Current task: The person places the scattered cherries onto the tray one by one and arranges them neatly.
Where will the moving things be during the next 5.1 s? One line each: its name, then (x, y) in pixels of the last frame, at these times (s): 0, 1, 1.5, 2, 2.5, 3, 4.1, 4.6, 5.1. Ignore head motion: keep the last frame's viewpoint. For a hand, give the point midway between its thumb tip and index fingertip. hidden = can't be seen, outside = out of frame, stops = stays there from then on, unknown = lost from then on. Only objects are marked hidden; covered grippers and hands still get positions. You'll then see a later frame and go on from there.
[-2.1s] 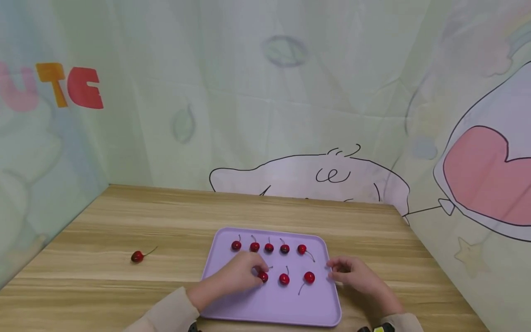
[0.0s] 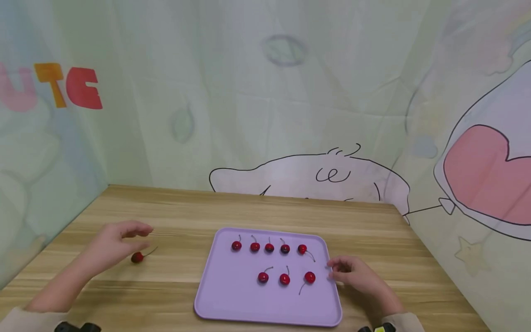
red cherry with stem: (137, 257) (137, 257) (138, 257) (141, 256) (162, 245) (183, 241) (230, 259) (239, 269) (239, 272)
left hand: (146, 236) (133, 252) (135, 253) (139, 252) (159, 243) (180, 240) (225, 258) (232, 269) (233, 272)

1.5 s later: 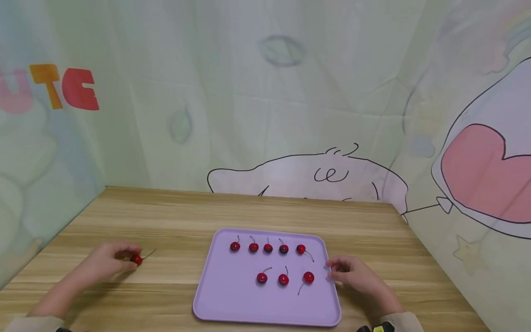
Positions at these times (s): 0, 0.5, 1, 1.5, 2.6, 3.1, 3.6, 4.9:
red cherry with stem: (136, 259) (139, 257) (160, 247) (181, 243) (229, 260) (238, 270) stops
left hand: (133, 255) (137, 253) (157, 245) (178, 241) (223, 259) (231, 270) stops

